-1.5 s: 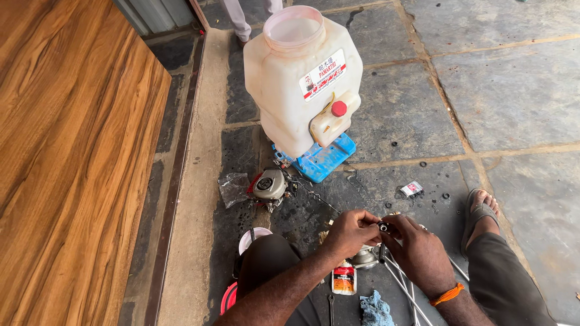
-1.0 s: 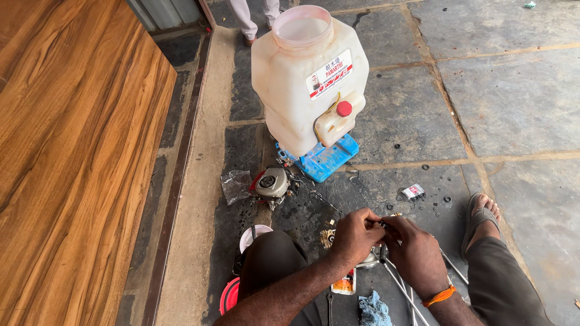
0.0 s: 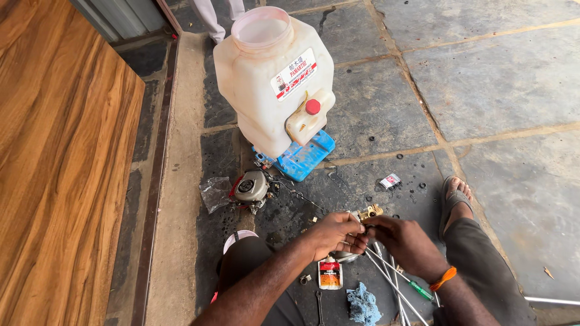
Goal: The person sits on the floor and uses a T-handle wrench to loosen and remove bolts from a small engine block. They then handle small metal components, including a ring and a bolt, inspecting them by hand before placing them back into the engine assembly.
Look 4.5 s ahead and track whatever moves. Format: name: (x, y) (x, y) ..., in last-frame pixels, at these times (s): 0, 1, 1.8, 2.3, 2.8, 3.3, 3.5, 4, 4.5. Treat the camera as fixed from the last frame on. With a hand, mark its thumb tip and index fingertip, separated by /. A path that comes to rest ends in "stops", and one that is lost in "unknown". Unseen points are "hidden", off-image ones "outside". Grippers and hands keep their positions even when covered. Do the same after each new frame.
small metal valve parts: (366, 230) (349, 240) (338, 224) (354, 225) (366, 232) (370, 234) (372, 237) stops
left hand: (361, 224)/(362, 229) (346, 209)/(377, 221) (319, 185)/(363, 197) (347, 220)/(359, 220) (360, 230)/(366, 226) (362, 231)/(367, 231) (364, 235)/(369, 234) stops
right hand: (372, 234)/(366, 222) (371, 247)/(362, 226) (344, 234)/(342, 220) (363, 238)/(360, 221) (369, 243)/(368, 225) (378, 246)/(374, 230) (384, 249)/(378, 238) (389, 246)/(382, 241) (384, 254)/(378, 243)

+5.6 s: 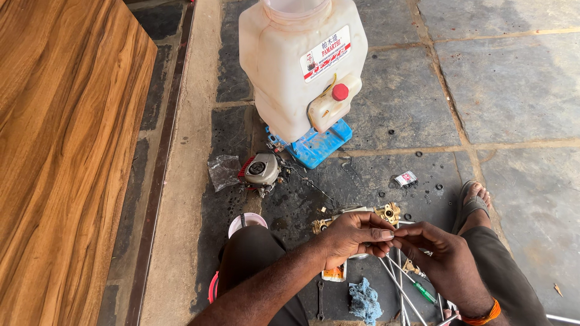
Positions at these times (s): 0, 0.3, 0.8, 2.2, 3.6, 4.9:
small metal valve parts: (393, 235) (394, 233) (390, 231) (388, 234) (390, 227) (371, 234)
left hand: (386, 232)/(390, 231) (385, 228)/(389, 229) (380, 228)/(384, 229) (383, 229)/(384, 230) (383, 221)/(390, 226) (371, 220)/(389, 213)
right hand: (402, 249)/(397, 234) (403, 244)/(400, 235) (397, 242)/(399, 234) (417, 238)/(415, 233) (404, 238)/(398, 226) (382, 246)/(380, 227)

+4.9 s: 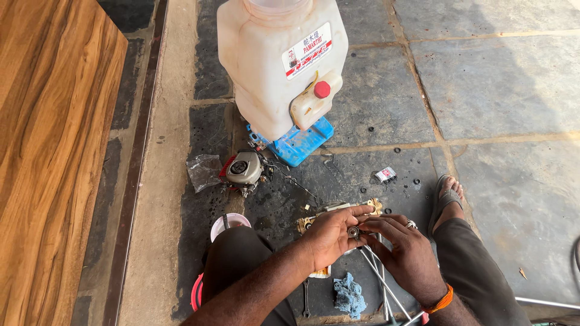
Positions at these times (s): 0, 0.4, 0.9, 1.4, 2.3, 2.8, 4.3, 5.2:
small metal valve parts: (354, 233) (354, 232) (354, 235) (353, 232) (350, 226) (353, 226) (349, 223) (321, 217)
left hand: (355, 218)/(371, 210) (357, 215)/(373, 212) (365, 218)/(377, 214) (362, 215)/(373, 212) (355, 207)/(369, 199) (362, 214)/(373, 207) (358, 211)/(368, 211) (328, 203)/(337, 200)
right hand: (365, 243)/(363, 225) (369, 240)/(368, 221) (375, 235)/(375, 212) (371, 237)/(370, 210) (359, 244)/(359, 227) (383, 228)/(378, 218) outside/(552, 81) outside

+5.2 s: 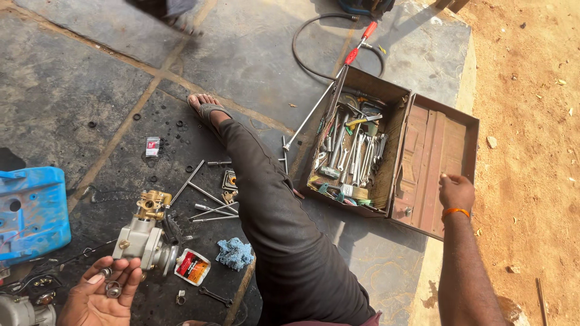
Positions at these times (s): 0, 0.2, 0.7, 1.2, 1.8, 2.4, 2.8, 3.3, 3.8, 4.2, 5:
small metal valve parts: (113, 290) (119, 295) (86, 316) (94, 282) (108, 282) (118, 288) (117, 288) (115, 289) (105, 293) (78, 299) (103, 272)
left hand: (100, 275)/(108, 259) (103, 291)/(110, 276) (82, 288)/(90, 275) (99, 276)/(104, 263) (97, 275)/(106, 262) (112, 264)/(127, 257) (107, 273)/(119, 253) (93, 272)/(117, 261) (73, 282)/(107, 274) (47, 292)/(75, 276) (95, 277)/(116, 263)
right hand: (441, 174)/(445, 176) (375, 138)/(374, 132) outside/(69, 320) (118, 307)/(100, 302) outside (110, 280)/(89, 275) (132, 279)/(99, 275) (124, 275)/(112, 267) (105, 281)/(96, 273) (98, 301)/(66, 298) (103, 275)/(87, 270)

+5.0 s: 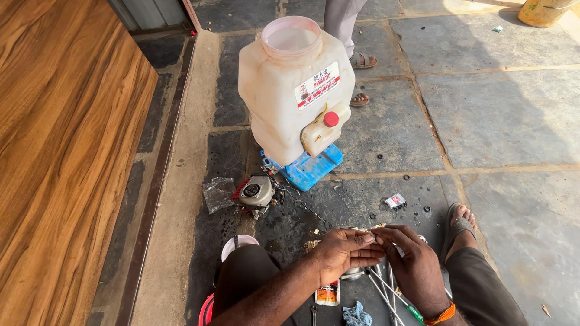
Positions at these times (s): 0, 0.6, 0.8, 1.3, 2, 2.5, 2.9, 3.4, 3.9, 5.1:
small metal valve parts: (376, 239) (370, 225) (345, 199) (328, 201) (320, 193) (334, 202) (345, 209) (358, 216) (369, 220) (370, 223)
left hand: (368, 235)/(377, 241) (364, 225)/(370, 226) (342, 205)/(349, 204) (324, 204)/(332, 203) (316, 196)/(325, 196) (330, 201)/(337, 204) (343, 206)/(350, 210) (356, 214)/(362, 218) (368, 218)/(374, 225) (367, 224)/(372, 229)
right hand: (381, 243)/(377, 230) (398, 244)/(404, 211) unknown

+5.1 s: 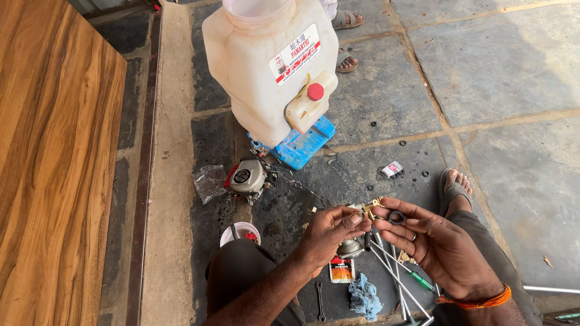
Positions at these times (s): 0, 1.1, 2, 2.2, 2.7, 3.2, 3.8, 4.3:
small metal valve parts: (362, 213) (375, 223) (373, 231) (375, 238) (378, 237) (379, 228) (375, 245) (374, 212)
black rubber seal ring: (396, 217) (380, 224) (376, 228) (377, 235) (379, 234) (379, 224) (376, 243) (376, 211)
left hand: (358, 215)/(365, 218) (370, 222)/(376, 225) (370, 235)/(369, 228) (373, 242)/(375, 228) (374, 241)/(374, 230) (376, 231)/(371, 227) (380, 256)/(373, 240) (375, 222)/(370, 214)
right hand: (412, 219)/(386, 203) (386, 235)/(373, 206) (379, 241)/(381, 225) (385, 248)/(384, 236) (386, 250)/(392, 241) (387, 238)/(386, 224) (385, 257)/(387, 242) (363, 253)/(364, 245)

